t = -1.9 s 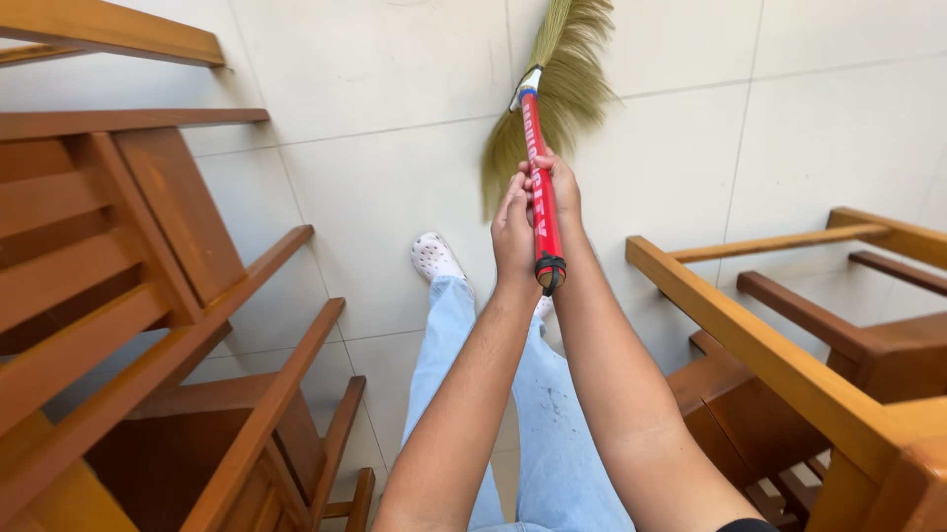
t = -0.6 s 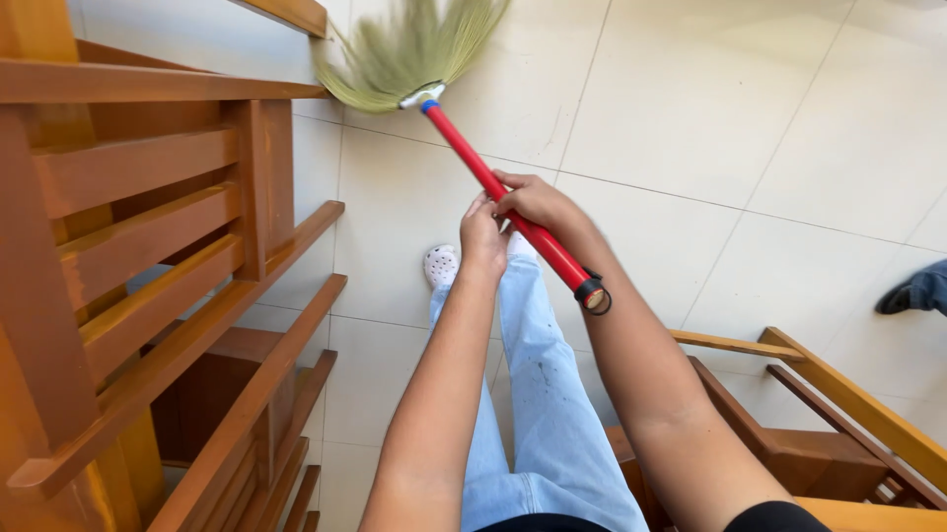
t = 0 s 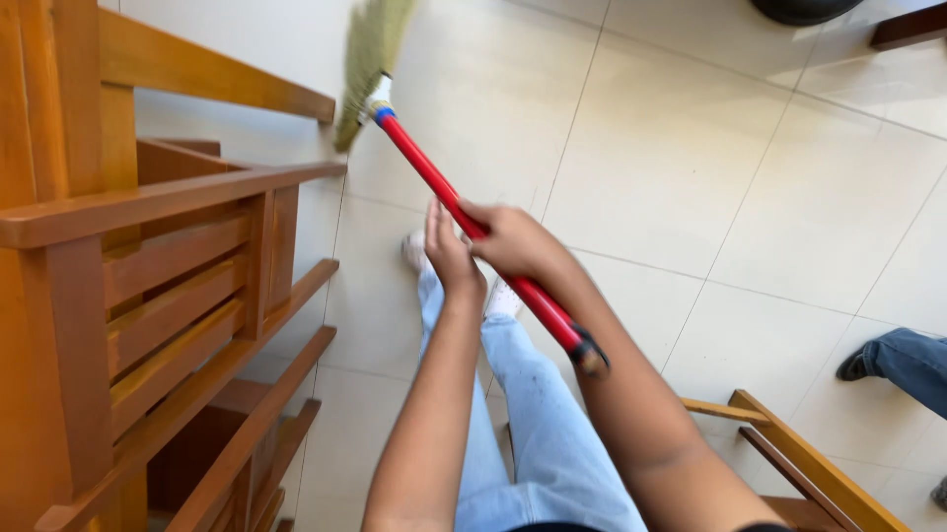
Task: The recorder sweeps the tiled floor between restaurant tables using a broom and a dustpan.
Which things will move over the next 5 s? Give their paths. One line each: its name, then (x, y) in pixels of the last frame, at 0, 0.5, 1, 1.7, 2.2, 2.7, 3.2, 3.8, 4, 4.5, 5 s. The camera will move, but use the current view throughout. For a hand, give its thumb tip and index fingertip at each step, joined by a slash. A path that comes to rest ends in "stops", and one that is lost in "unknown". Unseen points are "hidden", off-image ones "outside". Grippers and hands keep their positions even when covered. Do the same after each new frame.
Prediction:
grass broom with red handle: (389, 123) (429, 132) outside outside hidden outside outside outside outside outside outside
left hand: (446, 217)/(440, 199) (453, 167)/(465, 162) outside outside unknown
right hand: (473, 247)/(460, 201) (469, 198)/(472, 190) outside outside unknown

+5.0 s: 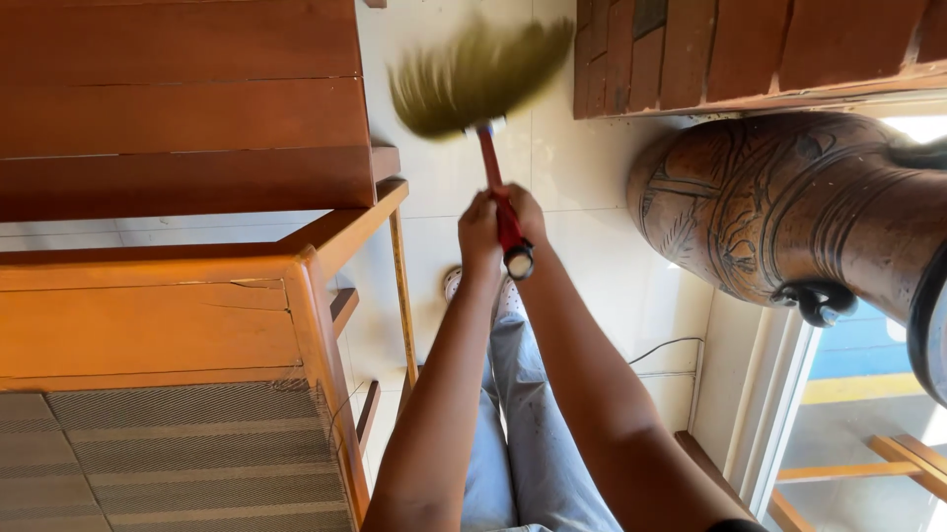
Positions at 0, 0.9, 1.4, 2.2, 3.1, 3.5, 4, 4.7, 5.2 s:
grass broom with red handle: (485, 139) (531, 215) (611, 237) (617, 295) (752, 376) (770, 377) (764, 382) (850, 434) (670, 424)
left hand: (486, 198)/(495, 185) (534, 270)/(541, 258) (609, 359)/(622, 335) (634, 382)/(642, 359) (786, 403)/(764, 403) (789, 402)/(775, 406) (790, 422)/(761, 423) (800, 476)/(797, 471) (659, 431)/(650, 432)
right hand: (499, 184)/(495, 188) (545, 256)/(536, 256) (618, 347)/(604, 322) (633, 377)/(621, 359) (764, 401)/(760, 398) (760, 397)/(759, 396) (749, 412)/(745, 406) (771, 455)/(786, 439) (632, 417)/(639, 411)

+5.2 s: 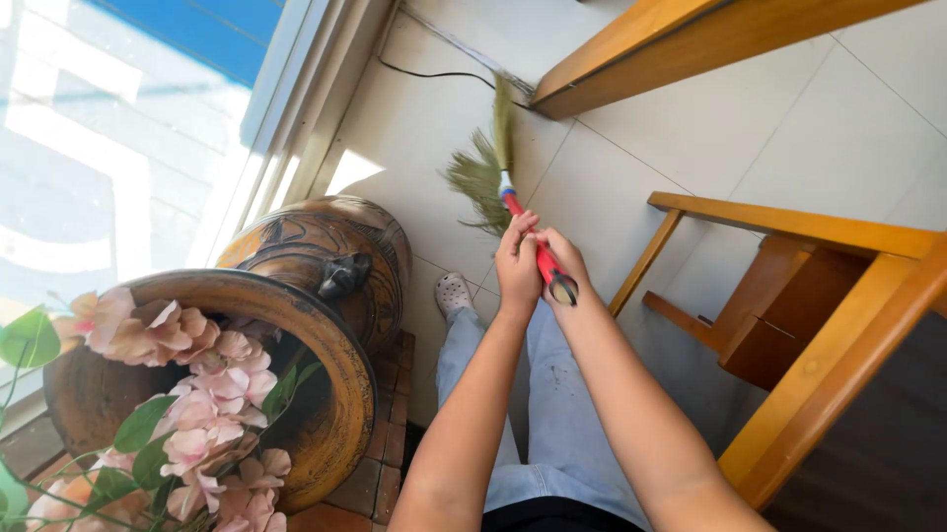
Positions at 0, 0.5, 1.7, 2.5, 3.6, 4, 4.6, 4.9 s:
grass broom with red handle: (511, 201) (502, 204) (601, 272) (688, 251) (769, 103) (836, 97) (797, 77) (909, 16)
left hand: (532, 236)/(537, 224) (534, 233)/(525, 223) (623, 308)/(621, 298) (749, 300)/(738, 300) (809, 151)/(795, 145) (830, 139)/(827, 127) (835, 94)/(818, 94) (886, 32)/(879, 50)
right hand: (540, 234)/(530, 229) (530, 235)/(521, 236) (607, 291)/(602, 294) (711, 295)/(701, 288) (778, 130)/(767, 128) (817, 159)/(803, 150) (770, 111)/(759, 116) (898, 49)/(884, 46)

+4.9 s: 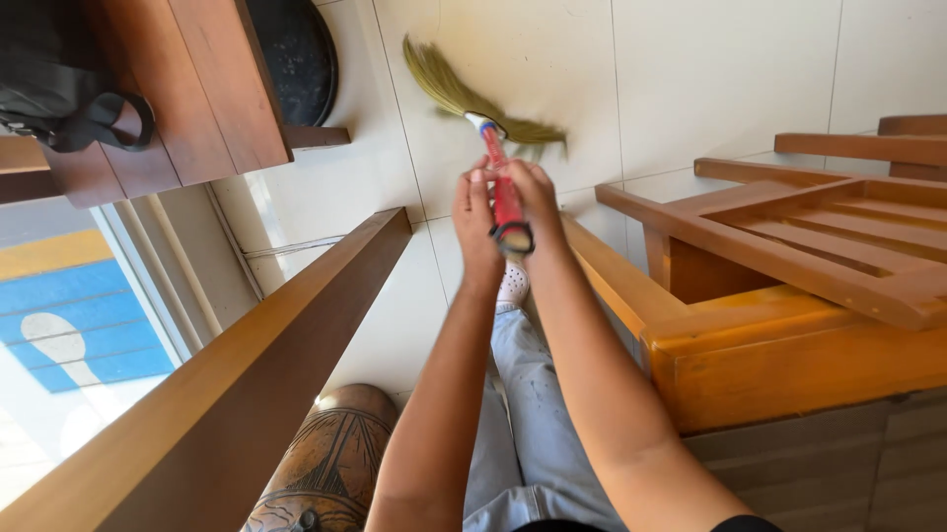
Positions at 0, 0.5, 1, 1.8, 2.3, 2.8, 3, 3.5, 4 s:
grass broom with red handle: (490, 134) (376, 138) (481, 38) (540, 87) outside outside outside outside outside
left hand: (473, 179)/(494, 174) (446, 137)/(452, 128) (524, 70)/(526, 56) (596, 87)/(602, 81) (571, 45)/(584, 33) outside outside outside unknown
right hand: (509, 161)/(497, 165) (468, 138)/(458, 148) (536, 68)/(529, 83) (604, 81)/(595, 85) (599, 26)/(591, 32) (716, 14)/(681, 29) (835, 11)/(784, 10) outside outside

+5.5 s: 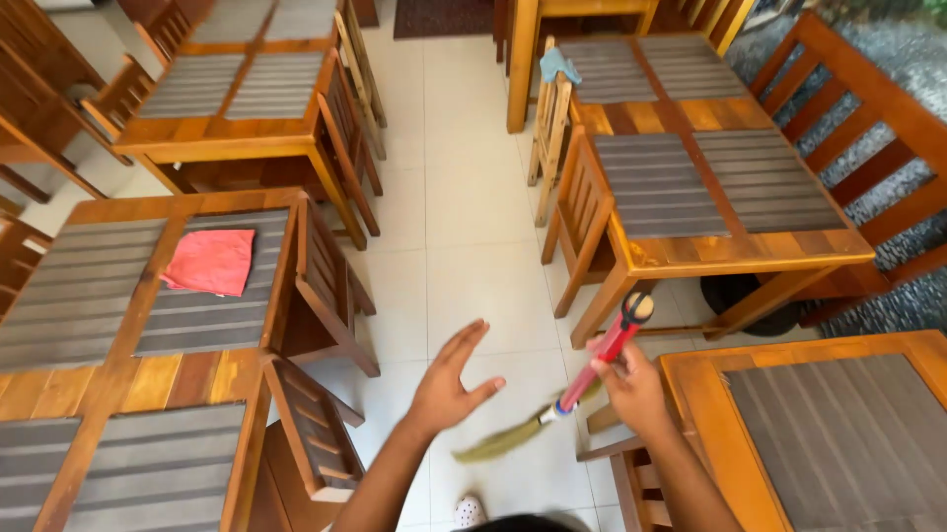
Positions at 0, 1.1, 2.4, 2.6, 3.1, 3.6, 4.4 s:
grass broom with red handle: (568, 402) (471, 70) outside outside outside outside outside
left hand: (504, 389)/(488, 330) (424, 25)/(417, 3) outside outside outside outside outside
right hand: (596, 361)/(600, 339) (482, 46)/(484, 39) outside outside outside outside outside

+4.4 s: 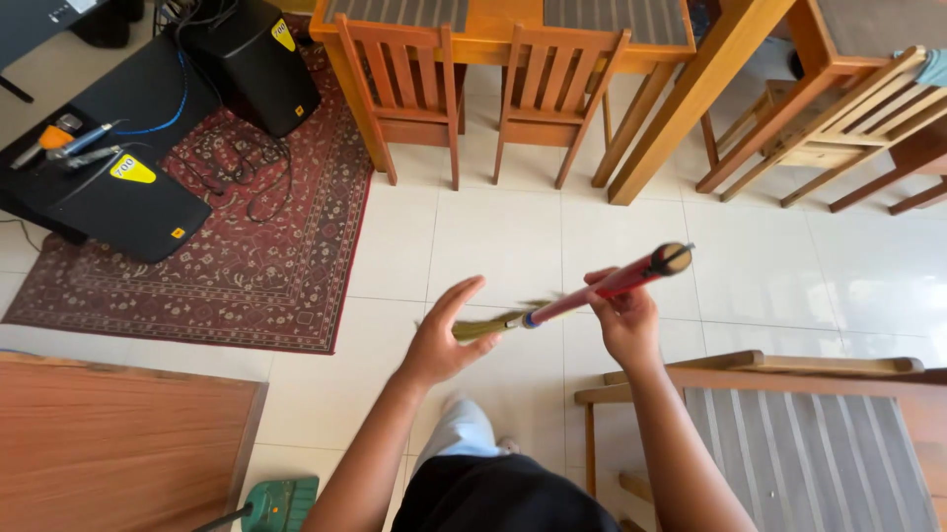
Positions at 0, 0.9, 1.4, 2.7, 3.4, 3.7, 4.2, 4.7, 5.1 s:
grass broom with red handle: (537, 316) outside outside outside outside outside outside outside outside
green long-handled dustpan: (266, 507) (266, 507) (266, 507) (266, 507) (266, 507) (266, 507) (264, 512) outside outside
left hand: (493, 336)/(479, 278) outside outside outside outside outside outside outside outside
right hand: (590, 298)/(595, 286) outside outside outside outside outside outside outside outside

